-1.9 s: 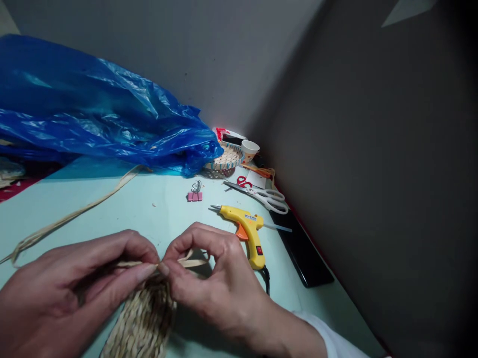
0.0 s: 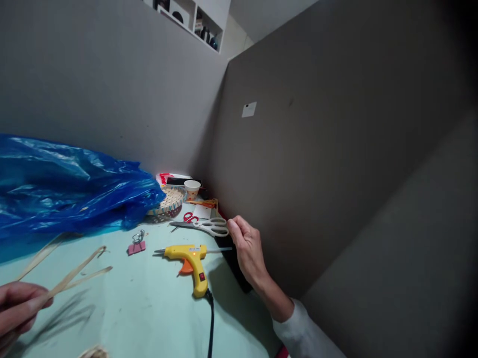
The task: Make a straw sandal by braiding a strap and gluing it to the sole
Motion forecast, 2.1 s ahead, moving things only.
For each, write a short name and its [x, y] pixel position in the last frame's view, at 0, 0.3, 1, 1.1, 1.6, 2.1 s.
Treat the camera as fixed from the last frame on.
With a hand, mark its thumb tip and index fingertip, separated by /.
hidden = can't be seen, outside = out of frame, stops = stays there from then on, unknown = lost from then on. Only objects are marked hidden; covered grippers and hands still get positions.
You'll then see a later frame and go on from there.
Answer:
braided straw strap: hidden hidden hidden [99, 242] [91, 238] [105, 251]
large white-handled scissors: [202, 226] [202, 226] [201, 227] [200, 227] [198, 243] [182, 273]
right hand: [229, 219]/[234, 237] [213, 215]/[221, 232] [206, 231]/[207, 224] [210, 228]/[208, 222] [199, 267]/[195, 239] [181, 320]/[178, 270]

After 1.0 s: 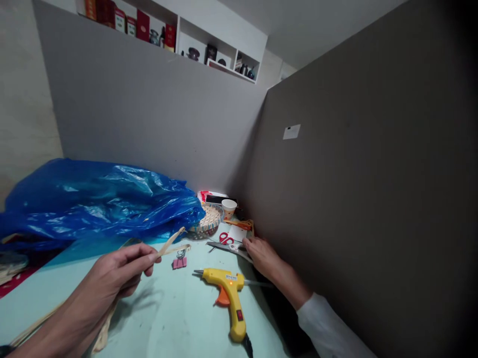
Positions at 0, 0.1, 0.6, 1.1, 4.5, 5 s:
braided straw strap: hidden [156, 255] [151, 251] [161, 266] hidden outside
large white-handled scissors: [236, 251] [235, 250] [238, 273] [223, 306] [234, 253] [234, 253]
right hand: [242, 256]/[243, 248] [246, 254]/[244, 247] [239, 303]/[232, 266] outside/[217, 300] outside outside

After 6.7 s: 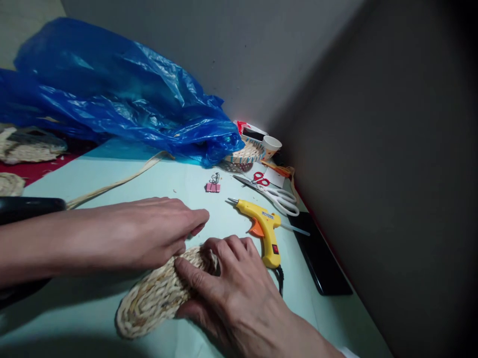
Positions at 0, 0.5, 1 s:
braided straw strap: [175, 243] [175, 227] [187, 204]
woven straw sole: [166, 290] [171, 283] [180, 266]
left hand: [182, 236]/[190, 238] [164, 264]/[168, 260] [197, 232]/[192, 241]
right hand: [173, 308]/[178, 263] [172, 306]/[181, 260] [184, 276]/[193, 235]

